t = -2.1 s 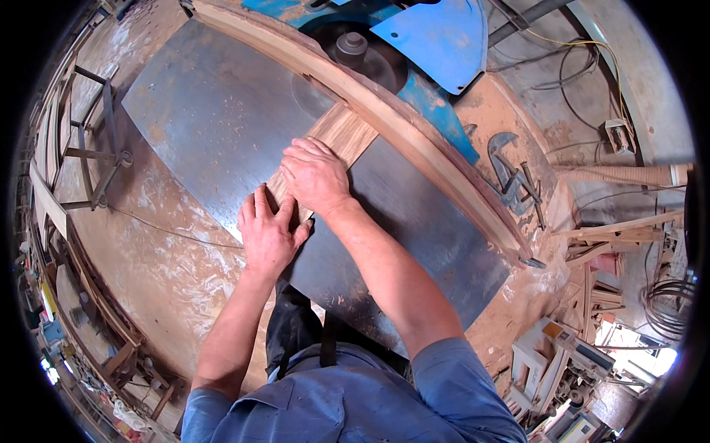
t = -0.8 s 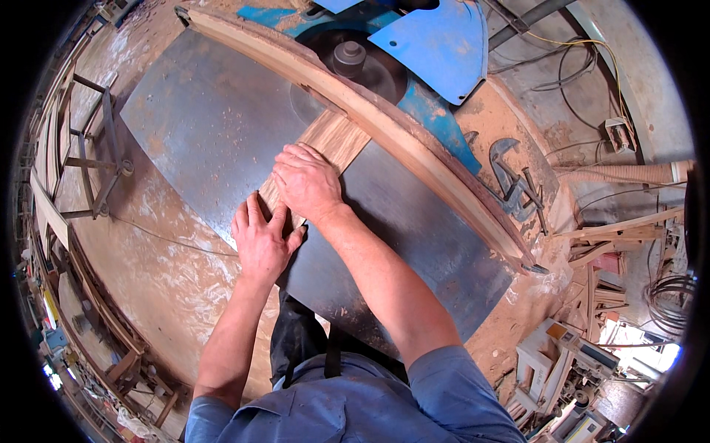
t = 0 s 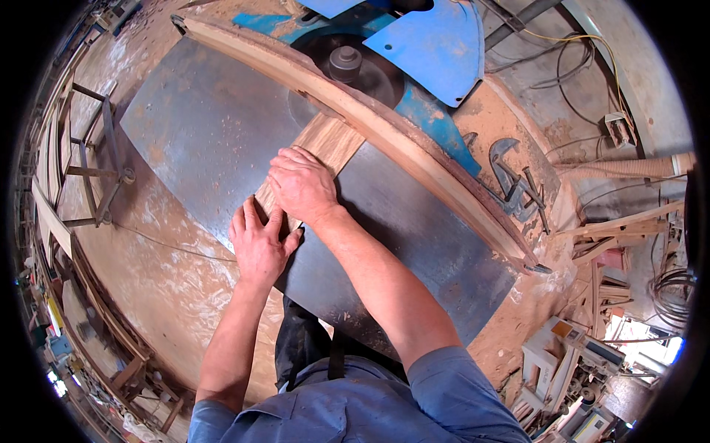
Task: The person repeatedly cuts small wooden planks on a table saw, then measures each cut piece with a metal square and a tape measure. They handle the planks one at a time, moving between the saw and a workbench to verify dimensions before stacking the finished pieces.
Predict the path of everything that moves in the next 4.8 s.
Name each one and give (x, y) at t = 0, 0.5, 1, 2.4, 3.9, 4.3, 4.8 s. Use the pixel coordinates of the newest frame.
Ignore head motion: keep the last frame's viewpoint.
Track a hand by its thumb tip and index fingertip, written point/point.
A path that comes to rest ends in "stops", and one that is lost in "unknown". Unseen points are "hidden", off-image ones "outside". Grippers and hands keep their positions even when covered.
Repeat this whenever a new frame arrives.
small wooden plank: (300, 176) (296, 174) (291, 169) (282, 158) (232, 156) (213, 265) (216, 367)
left hand: (296, 233)/(279, 203) (290, 229)/(275, 200) (286, 225)/(270, 193) (278, 215)/(262, 185) (237, 213)/(216, 187) (240, 316)/(201, 298) (215, 378)/(214, 368)
right hand: (272, 176)/(274, 169) (268, 174)/(271, 166) (263, 169)/(265, 161) (254, 161)/(258, 154) (234, 160)/(237, 152) (221, 252)/(223, 241) (212, 346)/(208, 328)

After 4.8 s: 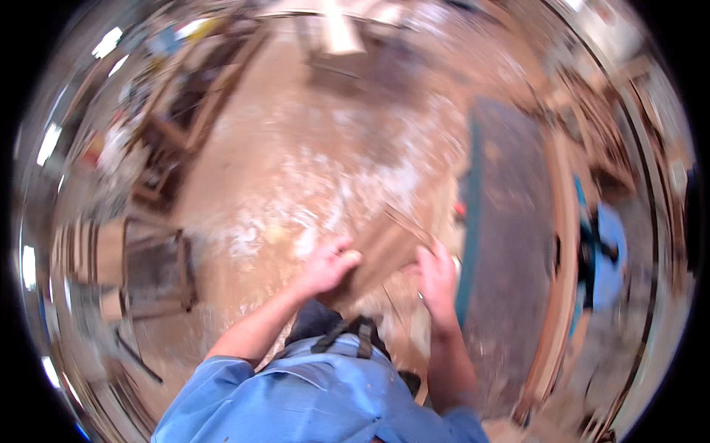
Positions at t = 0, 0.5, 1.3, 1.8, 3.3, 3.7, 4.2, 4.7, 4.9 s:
small wooden plank: (375, 255) (249, 241) (163, 143) (146, 113) (134, 108) (129, 120) stops
steel ruler: hidden hidden (163, 72) (163, 72) (143, 86) (137, 99) stops
left hand: (358, 257)/(356, 250) (246, 242)/(240, 233) (160, 159)/(157, 159) (142, 125)/(141, 127) (129, 109)/(130, 115) (124, 121)/(125, 126) stops
right hand: (420, 249)/(420, 236) (304, 208)/(302, 214) (173, 120)/(173, 124) (153, 96)/(156, 98) (144, 73)/(145, 75) (135, 87)/(137, 88) (132, 90)/(134, 92) (134, 90)/(137, 92) (137, 91)/(140, 93)

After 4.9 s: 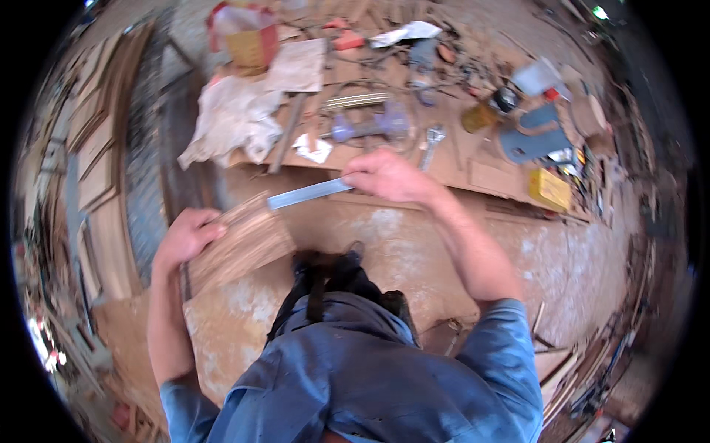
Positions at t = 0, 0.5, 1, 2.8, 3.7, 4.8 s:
small wooden plank: (238, 244) (238, 341) (224, 351) outside outside outside
steel ruler: (312, 193) (420, 146) (229, 238) hidden hidden hidden
claw hammer with dark handle: (84, 296) (84, 296) (84, 296) (61, 332) outside outside
left hand: (221, 231)/(218, 232) (219, 325)/(221, 319) (212, 349)/(213, 345) outside outside outside
right hand: (349, 179)/(347, 182) (425, 173)/(418, 177) (239, 254)/(242, 258) (64, 327)/(69, 328) outside outside

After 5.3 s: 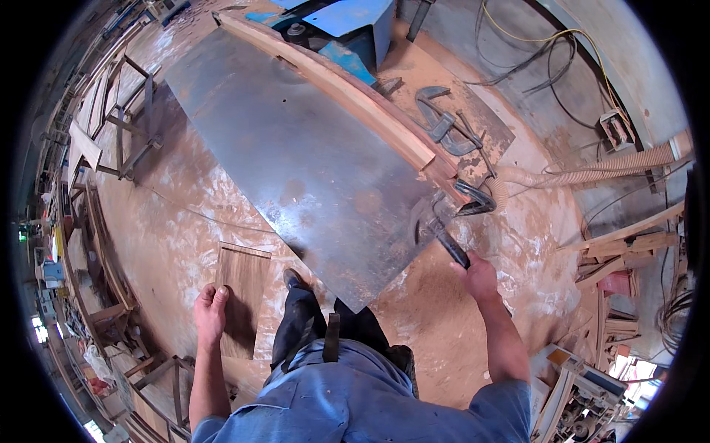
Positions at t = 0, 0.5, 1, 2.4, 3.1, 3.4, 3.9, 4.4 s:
small wooden plank: (240, 299) (238, 308) (237, 340) (202, 422) (147, 399) (123, 370) (132, 309) (190, 218)
claw hammer with dark handle: (463, 259) (455, 273) (396, 283) (113, 380) (116, 382) (114, 378) hidden hidden
left hand: (224, 287)/(222, 300) (222, 297)/(226, 301) (230, 329)/(233, 328) (201, 431)/(206, 430) (147, 405)/(151, 405) (123, 374)/(126, 372) (150, 340)/(124, 322) (189, 258)/(178, 229)
right hand: (452, 266)/(468, 263) (441, 282)/(456, 276) (413, 286)/(418, 287) (129, 366)/(131, 361) (125, 364)/(119, 356) (122, 372)/(125, 368) (139, 317)/(142, 317) (215, 269)/(219, 263)

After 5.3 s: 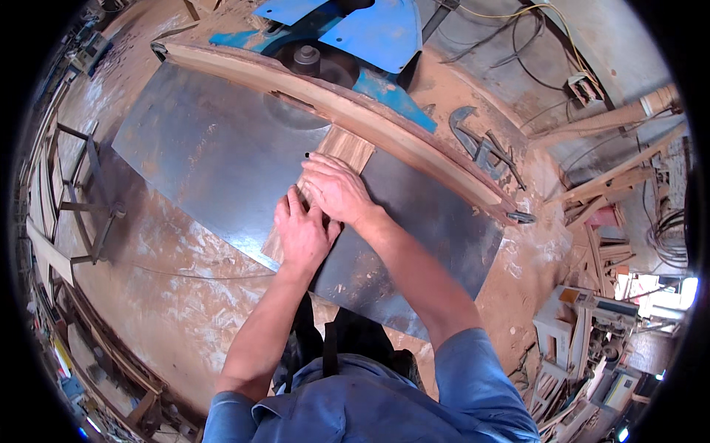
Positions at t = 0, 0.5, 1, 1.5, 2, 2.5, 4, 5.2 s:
small wooden plank: (319, 190) (319, 191) (296, 179) (285, 172) (277, 169) (268, 165) (237, 151) (229, 433)
left hand: (333, 221)/(317, 195) (331, 225)/(307, 194) (308, 214)/(285, 183) (295, 207)/(274, 176) (288, 202)/(266, 173) (278, 199)/(257, 169) (247, 181)/(229, 153) outside/(237, 438)
right hand: (311, 185)/(309, 178) (308, 179)/(307, 175) (287, 166)/(287, 165) (275, 158)/(276, 159) (266, 155)/(266, 152) (258, 151)/(260, 154) (228, 138)/(231, 140) (238, 434)/(247, 429)

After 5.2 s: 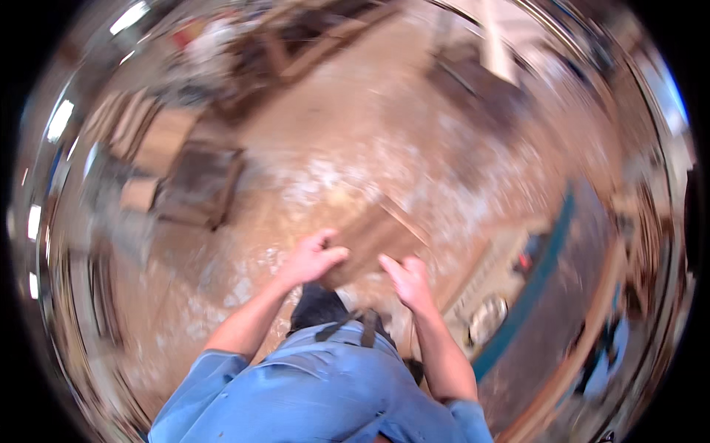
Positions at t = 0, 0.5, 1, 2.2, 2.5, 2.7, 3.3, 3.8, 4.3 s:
small wooden plank: (372, 241) (218, 206) (182, 213) (179, 174) (175, 163) (170, 154) (167, 139) (164, 148) (167, 149)
steel ruler: hidden hidden (218, 96) (223, 89) (207, 82) (195, 81) (174, 89) (173, 98) (177, 102)
left hand: (346, 253)/(345, 238) (204, 223)/(202, 223) (176, 215)/(175, 225) (172, 176)/(172, 191) (166, 170)/(167, 173) (160, 161)/(161, 165) (155, 150)/(154, 156) stops
right hand: (381, 262)/(382, 273) (260, 172)/(263, 175) (237, 117)/(245, 112) (230, 90)/(229, 94) (221, 76)/(218, 80) (208, 72)/(206, 77) (183, 73)/(186, 73) (177, 84)/(183, 82) (181, 88)/(186, 85)

